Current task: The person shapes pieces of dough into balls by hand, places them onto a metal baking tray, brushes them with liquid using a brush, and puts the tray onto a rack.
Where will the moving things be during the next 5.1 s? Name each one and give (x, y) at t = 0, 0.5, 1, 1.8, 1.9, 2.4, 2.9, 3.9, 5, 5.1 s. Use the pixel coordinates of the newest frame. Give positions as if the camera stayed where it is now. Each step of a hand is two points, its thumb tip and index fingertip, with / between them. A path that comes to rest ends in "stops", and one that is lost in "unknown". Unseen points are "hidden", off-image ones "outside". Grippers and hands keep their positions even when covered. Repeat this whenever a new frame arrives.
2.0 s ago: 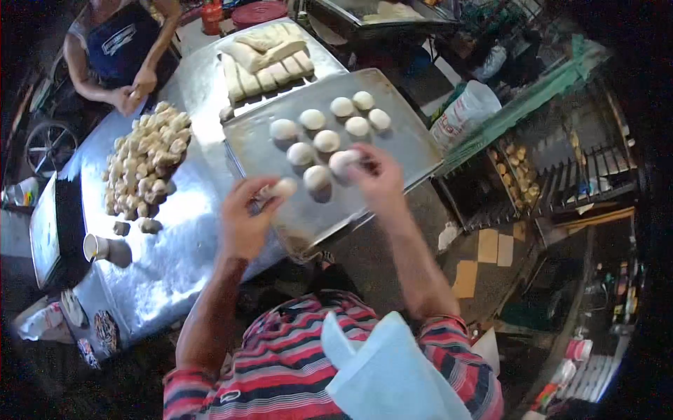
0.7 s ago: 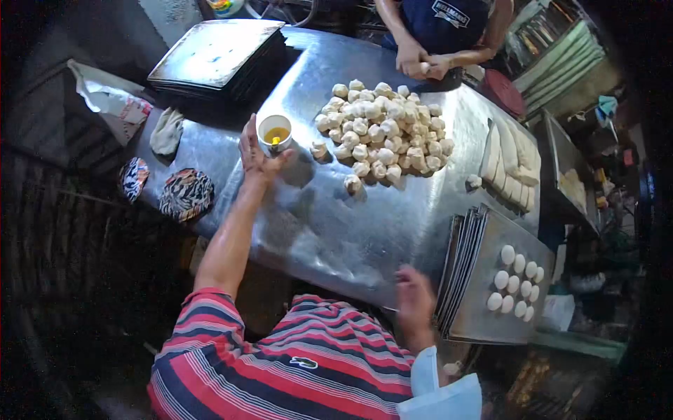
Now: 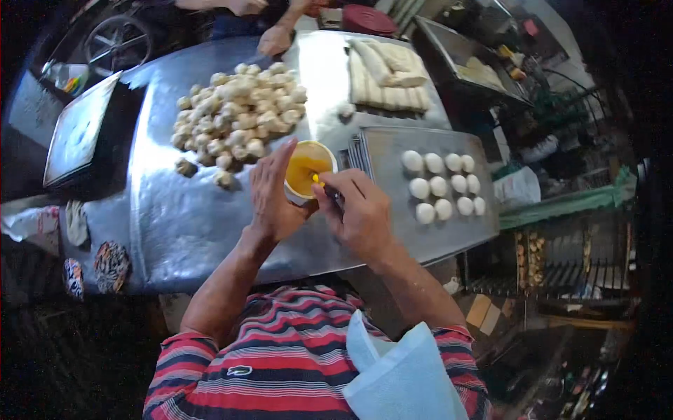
white cup: (309, 171) (403, 162) (403, 149) (339, 179) (345, 190) (340, 231) (239, 246) (138, 167) stops
yellow pastry brush: (319, 181) (446, 175) (449, 171) (492, 199) (463, 203) (483, 230) (261, 238) (137, 149) stops
metal baking tray: (429, 192) (429, 192) (429, 192) (429, 192) (429, 192) (429, 192) (429, 192) (415, 189) (138, 350) (124, 402)
dough ball: (465, 206) (465, 206) (465, 206) (465, 206) (465, 206) (465, 206) (465, 206) (465, 206) (120, 392) hidden
dough ball: (478, 206) (478, 206) (478, 206) (478, 206) (478, 206) (478, 206) (478, 206) (478, 206) (100, 368) hidden
left hand: (320, 189)/(292, 138) (408, 182)/(408, 127) (407, 170)/(409, 115) (350, 199)/(321, 146) (357, 207)/(327, 157) (353, 242)/(311, 213) (260, 256)/(203, 233) (369, 230)/(361, 216) outside outside
right hand: (313, 196)/(317, 178) (476, 172)/(466, 175) (475, 174)/(466, 176) (493, 206)/(495, 205) (463, 215)/(465, 211) (481, 241)/(483, 237) (331, 262)/(329, 229) (500, 225)/(499, 230) (247, 279)/(225, 264) (234, 304)/(219, 290)

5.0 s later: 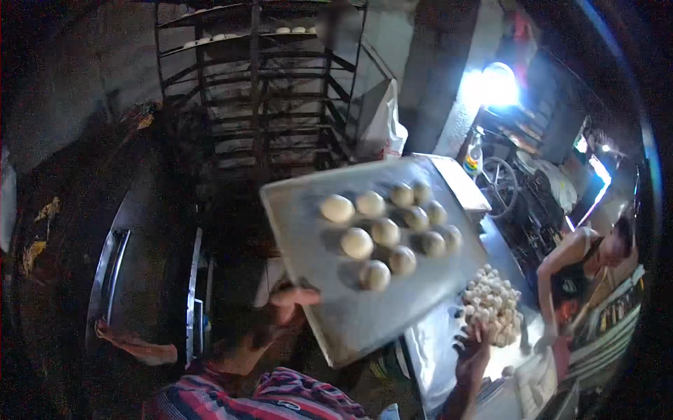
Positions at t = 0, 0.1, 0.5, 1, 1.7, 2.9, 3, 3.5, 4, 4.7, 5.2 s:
metal baking tray: (373, 250) (334, 214) (292, 113) (309, 73) hidden hidden hidden hidden hidden hidden hidden
dough ball: (432, 244) (388, 193) (359, 74) (356, 57) hidden hidden hidden hidden hidden hidden hidden
dough ball: (450, 237) (403, 185) (365, 67) (367, 53) hidden hidden hidden hidden hidden hidden hidden
dough ball: hidden hidden hidden hidden (422, 307) (442, 278) (431, 273) (428, 285) (440, 288) (434, 287) (445, 285)
dough ball: hidden hidden hidden hidden (438, 346) (465, 332) (461, 347) (451, 337) (459, 333) (456, 326) (469, 319)
left hand: (305, 297)/(314, 291) (280, 266)/(288, 246) (291, 149)/(286, 141) (325, 77)/(305, 79) (420, 315)/(429, 313) (444, 285)/(451, 284) (434, 279)/(441, 277) (430, 289)/(442, 289) (440, 294)/(447, 296) (438, 292)/(444, 293) (448, 291)/(454, 290)
right hand: (487, 328)/(477, 319) (461, 327)/(451, 319) (453, 323)/(448, 318) (453, 309)/(452, 305) (436, 344)/(439, 344) (461, 327)/(462, 327) (454, 341)/(453, 343) (446, 332)/(448, 328) (454, 329)/(455, 326) (450, 324)/(453, 319) (464, 317)/(466, 313)

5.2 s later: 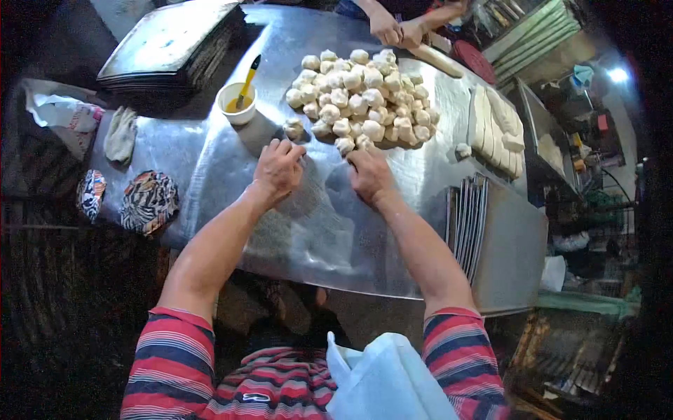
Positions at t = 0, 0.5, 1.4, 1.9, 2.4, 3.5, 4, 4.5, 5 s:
dough ball: (281, 166) (266, 183) (271, 185) (468, 202) (510, 219) stops
dough ball: (365, 172) (372, 200) (366, 193) (519, 228) stops
dough ball: hidden hidden hidden hidden hidden (253, 223) (275, 216) (272, 190) (255, 166)
dough ball: hidden hidden hidden hidden hidden (372, 232) (352, 237) (364, 210) (375, 195)
left hand: (294, 162)/(300, 152) (276, 147)/(261, 129) (273, 146)/(259, 133) (473, 206)/(471, 190) (519, 219)/(517, 209) (263, 218)/(272, 210) (284, 214)/(292, 205) (285, 189)/(299, 180) (272, 165)/(281, 150)
right hand: (352, 168)/(349, 160) (362, 197)/(361, 188) (360, 152)/(366, 153) (522, 230)/(522, 222) (527, 225)/(528, 218) (362, 237)/(365, 225) (343, 236)/(337, 224) (356, 207)/(349, 198) (364, 194)/(361, 186)

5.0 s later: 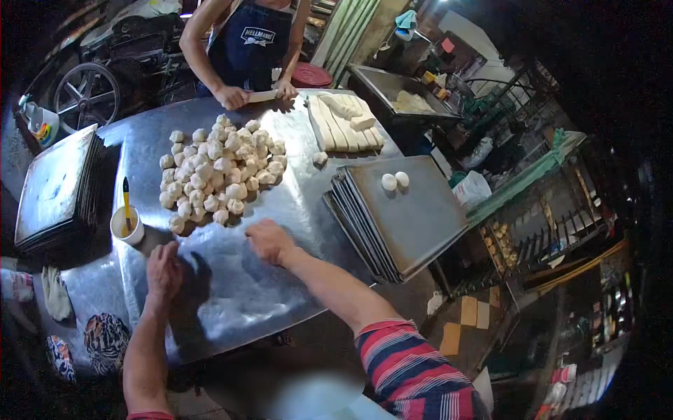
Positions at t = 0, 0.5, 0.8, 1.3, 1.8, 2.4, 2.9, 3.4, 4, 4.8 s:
dough ball: (165, 270) (169, 276) (180, 260) (172, 274) (182, 283) (189, 286) (190, 286) (249, 267) (401, 200) (398, 199)
dough ball: (265, 239) (268, 253) (250, 235) (258, 248) (253, 243) (254, 248) (251, 251) (314, 254) (408, 196) (411, 195)
left hand: (177, 262)/(177, 247) (176, 270)/(176, 250) (191, 253)/(192, 239) (185, 263)/(182, 248) (188, 278)/(182, 275) (183, 250)/(165, 233) (181, 247)/(156, 235) (251, 265)/(243, 261) (403, 197)/(395, 193) (229, 193)/(221, 191)
right hand: (256, 244)/(250, 239) (253, 258)/(249, 254) (240, 240)/(239, 235) (247, 250)/(242, 245) (250, 250)/(247, 239) (235, 223)/(240, 220) (223, 218)/(230, 214) (319, 250)/(316, 234) (410, 196)/(411, 190) (239, 169)/(242, 162)

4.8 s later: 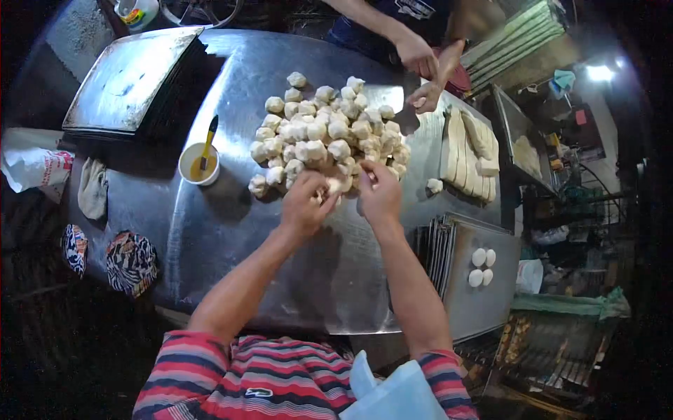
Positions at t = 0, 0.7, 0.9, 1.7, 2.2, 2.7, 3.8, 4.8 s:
dough ball: (330, 187) (221, 275) (207, 296) (248, 238) (239, 229) (225, 234) (259, 231) (246, 256)
dough ball: (368, 176) (334, 262) (358, 294) (341, 245) (344, 240) (344, 245) (323, 238) (327, 253)
left hand: (335, 194)/(326, 185) (229, 271)/(229, 264) (223, 288)/(224, 281) (256, 241)/(268, 226) (255, 227)/(262, 215) (237, 233)/(248, 221) (274, 233)/(278, 228) (260, 225)/(250, 197)
right hand: (359, 172)/(364, 164) (342, 262)/(346, 257) (344, 289)/(350, 286) (330, 238)/(330, 231) (334, 237)/(331, 231) (335, 239)/(331, 231) (311, 246)/(310, 241) (326, 219)/(333, 219)

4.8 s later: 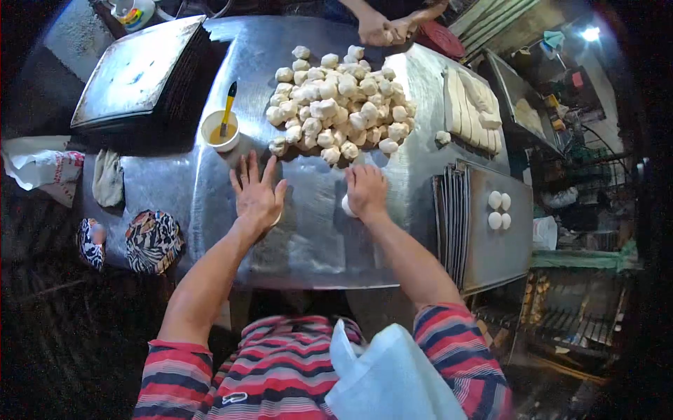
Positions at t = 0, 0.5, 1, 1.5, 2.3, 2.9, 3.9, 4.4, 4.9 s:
dough ball: (271, 215) (269, 215) (397, 236) (496, 241) stops
dough ball: (350, 205) (351, 206) (474, 241) (504, 242) stops
dough ball: hidden hidden hidden hidden (328, 105) (256, 236) (252, 236) (268, 224) (273, 203)
dough ball: hidden hidden hidden hidden hidden (333, 138) (353, 249) (351, 236) (344, 217)
left hand: (283, 182)/(271, 157) (281, 183)/(268, 164) (402, 244)/(400, 227) (501, 240)/(499, 232) (328, 112)/(321, 99) (263, 229)/(258, 218) (259, 229)/(268, 214) (276, 211)/(284, 201) (283, 197)/(293, 187)
right hand: (346, 171)/(353, 172) (344, 171)/(349, 169) (480, 250)/(480, 236) (509, 244)/(511, 236) (421, 187)/(421, 179) (325, 150)/(326, 140) (342, 247)/(340, 235) (339, 235)/(337, 224) (333, 216)/(328, 207)

